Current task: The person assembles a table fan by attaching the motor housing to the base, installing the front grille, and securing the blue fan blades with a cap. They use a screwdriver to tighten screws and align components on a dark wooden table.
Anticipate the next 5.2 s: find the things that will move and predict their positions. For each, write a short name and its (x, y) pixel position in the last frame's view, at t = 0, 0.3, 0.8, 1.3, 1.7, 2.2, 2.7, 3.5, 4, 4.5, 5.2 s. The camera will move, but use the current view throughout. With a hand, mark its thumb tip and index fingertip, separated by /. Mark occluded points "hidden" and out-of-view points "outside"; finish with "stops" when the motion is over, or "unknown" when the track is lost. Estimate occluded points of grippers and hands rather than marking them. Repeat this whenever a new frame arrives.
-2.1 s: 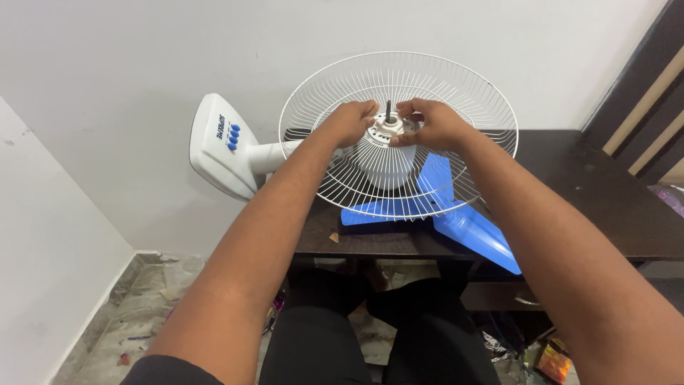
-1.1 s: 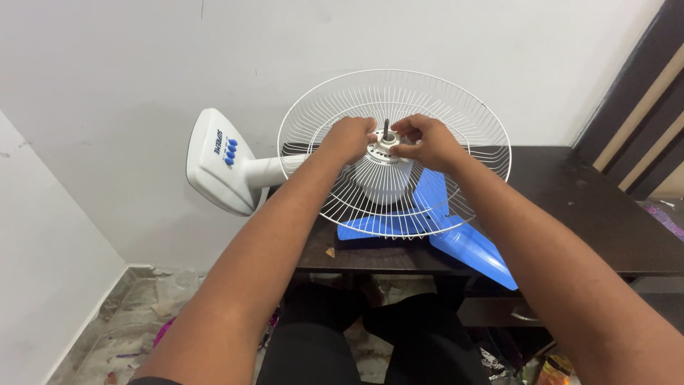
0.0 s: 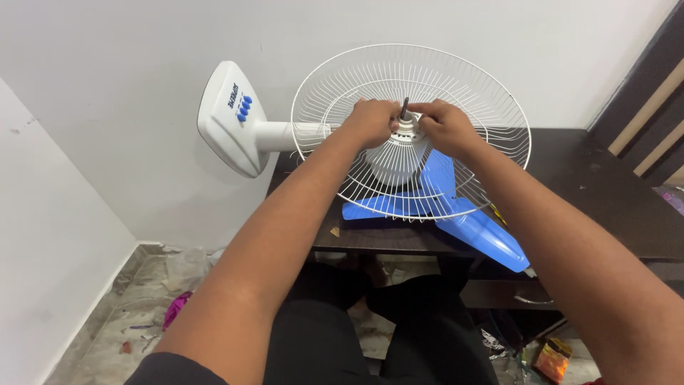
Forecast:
white table fan with wire grille: (398, 154) (394, 156) (393, 157) (396, 148) (396, 154) (391, 146) (398, 147) (402, 140) (401, 146) (403, 145) (399, 132)
white grille lock nut: (404, 120) (399, 121) (400, 123) (396, 116) (399, 120) (391, 112) (396, 116) (401, 108) (404, 114) (406, 115) hidden
blue three-blade fan propeller: (447, 210) (447, 210) (447, 210) (447, 210) (447, 210) (444, 209) (460, 294) (421, 61) (404, 83) (406, 85) (404, 92)
left hand: (393, 124)/(396, 119) (391, 127)/(395, 116) (390, 122)/(388, 97) (386, 123)/(384, 103) (320, 130)/(298, 126) (307, 151)/(307, 133) (314, 157)/(307, 134) (318, 152)/(301, 131) (319, 156)/(313, 127) (310, 154)/(303, 124) (321, 162)/(309, 123)
right hand: (421, 120)/(408, 105) (414, 120)/(401, 107) (410, 121)/(404, 110) (408, 115)/(404, 106) (419, 111)/(417, 116) (460, 240)/(482, 207) (534, 336)/(513, 299) (466, 134)/(469, 92) (447, 125)/(445, 95) (468, 113)/(450, 85) (419, 154)/(413, 177)

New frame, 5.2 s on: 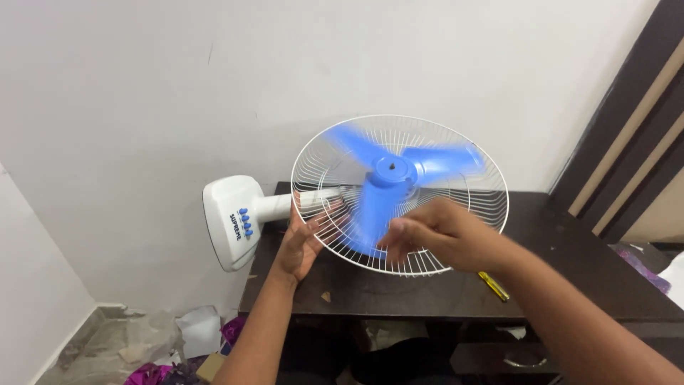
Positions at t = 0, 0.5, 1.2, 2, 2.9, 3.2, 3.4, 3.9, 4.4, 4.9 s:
white table fan with wire grille: (387, 201) (387, 211) (385, 211) (381, 202) (374, 207) (371, 204) (373, 204) (376, 208) stops
blue three-blade fan propeller: (392, 170) (387, 178) (387, 179) (384, 180) (378, 194) (375, 191) (377, 190) (382, 195) stops
small blue blade cap: (531, 302) (529, 303) (400, 164) (388, 173) (381, 192) (377, 187) (379, 189) (384, 195) stops
left hand: (316, 227)/(303, 189) (314, 233)/(297, 195) (313, 234)/(299, 191) (329, 207)/(306, 181) (378, 218)/(347, 191) (382, 218)/(356, 196) (382, 219)/(358, 195) stops
right hand: (407, 224)/(402, 244) (529, 297)/(531, 283) (401, 168)/(399, 153) (386, 190)/(387, 168) (384, 207)/(388, 183) (376, 195)/(384, 178) (374, 200)/(381, 180) (374, 208)/(395, 191) stops

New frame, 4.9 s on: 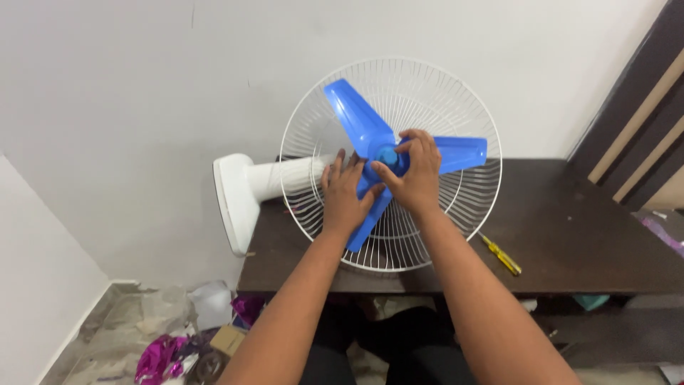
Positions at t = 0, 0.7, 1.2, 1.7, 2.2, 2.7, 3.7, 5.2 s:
left hand: (383, 185)/(364, 155) (379, 185)/(363, 157) (381, 185)/(364, 157) (381, 185)/(364, 157) (381, 185)/(360, 155) (370, 184)/(373, 153) (366, 186)/(376, 153) (266, 177)/(261, 161)

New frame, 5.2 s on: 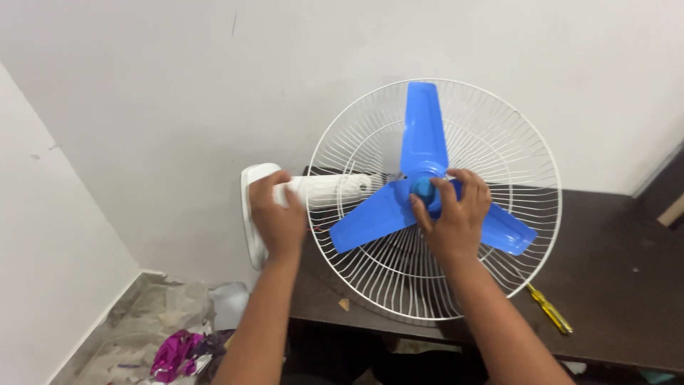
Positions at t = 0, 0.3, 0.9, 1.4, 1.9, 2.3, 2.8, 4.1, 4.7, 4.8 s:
white table fan with wire grille: (417, 199) (419, 200) (411, 202) (424, 216) (418, 211) (430, 215) (428, 209) (437, 216) stops
blue three-blade fan propeller: (424, 190) (425, 190) (417, 192) (443, 195) (428, 175) (431, 179) (442, 174) (457, 184) stops
small blue blade cap: (423, 189) (424, 188) (416, 192) (451, 189) (435, 165) (436, 170) (449, 164) (466, 172) stops
left hand: (297, 195)/(294, 178) (323, 217)/(317, 180) (337, 195)/(338, 186) (329, 202)/(332, 191) (336, 206)/(343, 199) (304, 188)/(304, 186) (393, 220)/(401, 210) (413, 220)/(417, 213) (408, 214)/(409, 209) (408, 211)/(410, 209)
right hand: (413, 200)/(434, 183) (413, 205)/(430, 184) (411, 206)/(421, 177) (445, 205)/(456, 178) (434, 176)/(438, 158) (432, 180)/(435, 161) (445, 178)/(451, 162) (456, 179)/(458, 162) (462, 172)/(462, 168) (460, 176)/(464, 170)

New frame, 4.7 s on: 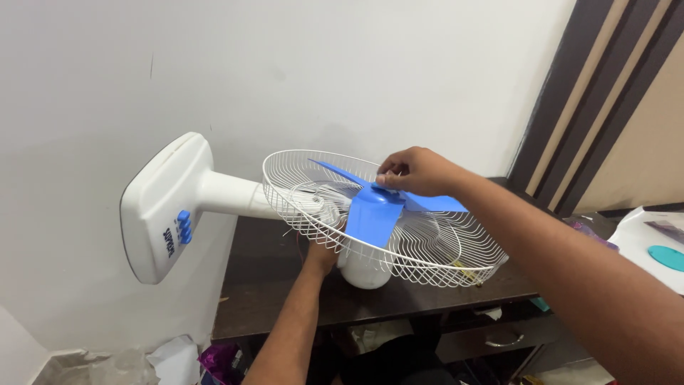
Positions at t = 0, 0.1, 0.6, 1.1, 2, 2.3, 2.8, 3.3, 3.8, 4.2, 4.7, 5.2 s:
white table fan with wire grille: (372, 227) (370, 227) (370, 227) (372, 227) (375, 227) (373, 233) (372, 233) (371, 231) (371, 237) stops
left hand: (345, 227)/(346, 223) (345, 224)/(347, 223) (348, 229)/(350, 219) (348, 229)/(352, 221) (348, 227)/(352, 220) (348, 229)/(352, 222) (348, 229)/(352, 222) (348, 228)/(353, 222) (322, 248)/(328, 245) (334, 182)/(326, 158) (354, 231)/(371, 188) (356, 229)/(366, 185)
right hand: (382, 179)/(381, 177) (381, 183)/(383, 178) (388, 184)/(372, 179) (385, 187)/(378, 166) (382, 187)/(390, 178) (393, 187)/(388, 173) (386, 188)/(387, 175) (375, 191)/(388, 189) (370, 193)/(388, 190) (369, 193)/(385, 189) (378, 193)/(386, 177) (378, 194)/(387, 189)

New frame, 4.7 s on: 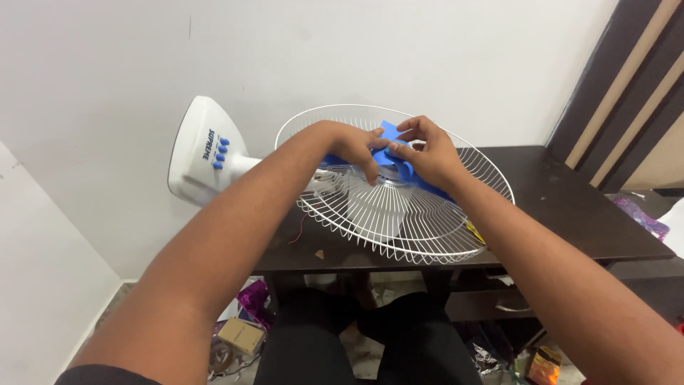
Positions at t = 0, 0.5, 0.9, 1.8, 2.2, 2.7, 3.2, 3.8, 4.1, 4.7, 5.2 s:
right hand: (393, 147)/(403, 131) (394, 149)/(404, 145) (389, 151)/(405, 141) (403, 155)/(397, 140) (402, 156)/(408, 144) (389, 151)/(407, 148) (395, 147)/(411, 149) (400, 141)/(411, 144) (399, 152)/(405, 143) (401, 148)/(409, 137) (401, 149)/(407, 134)

